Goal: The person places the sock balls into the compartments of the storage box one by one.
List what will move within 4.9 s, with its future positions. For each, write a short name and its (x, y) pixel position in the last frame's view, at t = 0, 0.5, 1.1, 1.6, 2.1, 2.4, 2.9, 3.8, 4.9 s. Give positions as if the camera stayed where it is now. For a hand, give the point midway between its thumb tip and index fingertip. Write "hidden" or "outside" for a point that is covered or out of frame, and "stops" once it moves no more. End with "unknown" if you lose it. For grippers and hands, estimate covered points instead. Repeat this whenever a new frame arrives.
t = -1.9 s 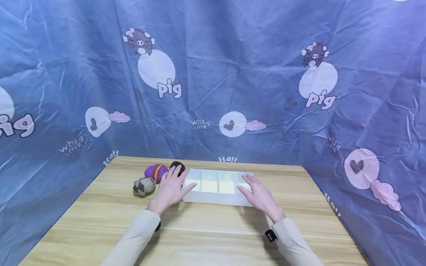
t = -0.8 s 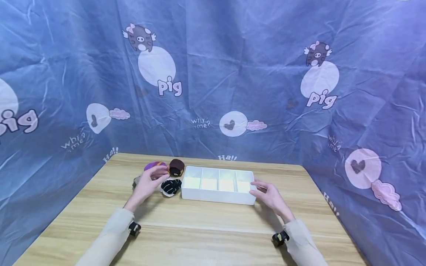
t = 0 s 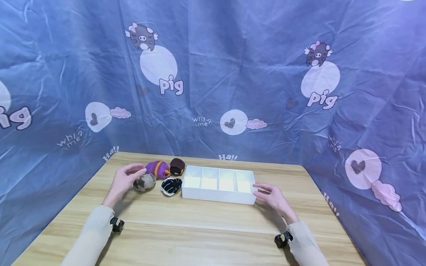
beige argyle sock ball: (144, 183) (144, 183) (144, 183) (144, 183) (144, 184) (145, 183) (145, 181) (156, 175) (174, 170)
left hand: (145, 169) (139, 170) (144, 179) (146, 182) (145, 183) (146, 182) (147, 179) (159, 172) (179, 166)

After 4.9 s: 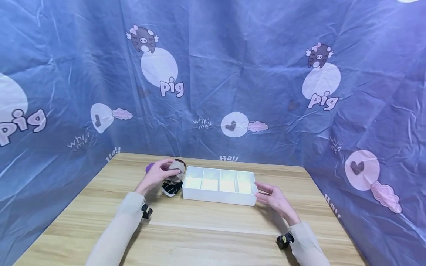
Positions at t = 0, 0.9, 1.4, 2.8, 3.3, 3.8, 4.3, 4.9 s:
beige argyle sock ball: (175, 171) (191, 173) (194, 181) stops
black and white striped sock ball: (172, 188) (172, 188) (172, 188) (172, 188) (172, 187) (173, 181) (177, 171) (186, 168)
left hand: (180, 167) (194, 167) (199, 173) (180, 185) (177, 186) (178, 179) (181, 168) (188, 164)

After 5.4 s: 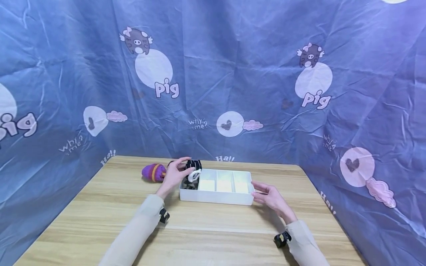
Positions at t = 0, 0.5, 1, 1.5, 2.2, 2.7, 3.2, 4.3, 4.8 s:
black and white striped sock ball: (194, 170) (206, 174) (208, 177) (207, 183) stops
left hand: (196, 164) (207, 169) (210, 171) (210, 173) (207, 172) (194, 171) (179, 169) (154, 167) (158, 166)

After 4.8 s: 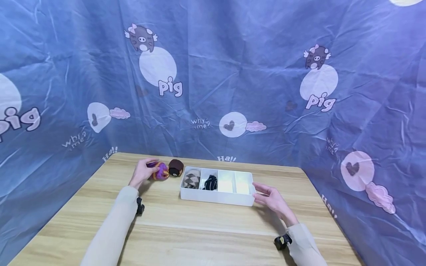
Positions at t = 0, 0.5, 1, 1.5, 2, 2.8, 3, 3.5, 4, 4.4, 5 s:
purple sock ball with orange stripes: (158, 171) (157, 175) (155, 178) (155, 180) (158, 173) (170, 166) (173, 165) (188, 167) (200, 169) (206, 171) (221, 172)
left hand: (160, 165) (161, 168) (161, 170) (161, 173) (163, 166) (171, 160) (173, 159) (188, 161) (199, 163) (207, 164) (221, 165)

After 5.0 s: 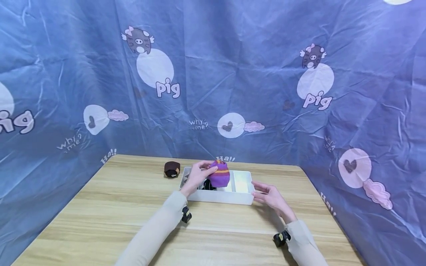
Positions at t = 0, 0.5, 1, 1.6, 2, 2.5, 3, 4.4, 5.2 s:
purple sock ball with orange stripes: (219, 174) (225, 177) (225, 179) stops
left hand: (219, 167) (226, 169) (225, 169) (226, 171) (227, 174) (225, 173) (216, 169) (173, 166) (172, 165)

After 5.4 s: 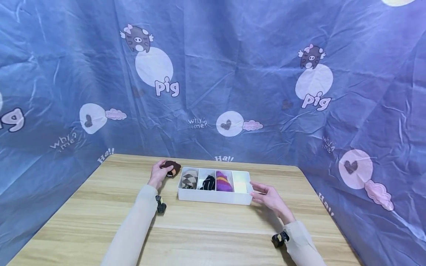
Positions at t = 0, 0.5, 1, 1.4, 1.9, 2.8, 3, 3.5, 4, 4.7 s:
dark brown sock ball: (172, 169) (170, 170) (172, 168) (174, 163) (176, 161) (195, 162) (200, 164) (212, 168) (223, 170) (237, 173)
left hand: (172, 164) (173, 170) (175, 166) (177, 160) (180, 158) (197, 158) (202, 159) (214, 163) (224, 166) (239, 170)

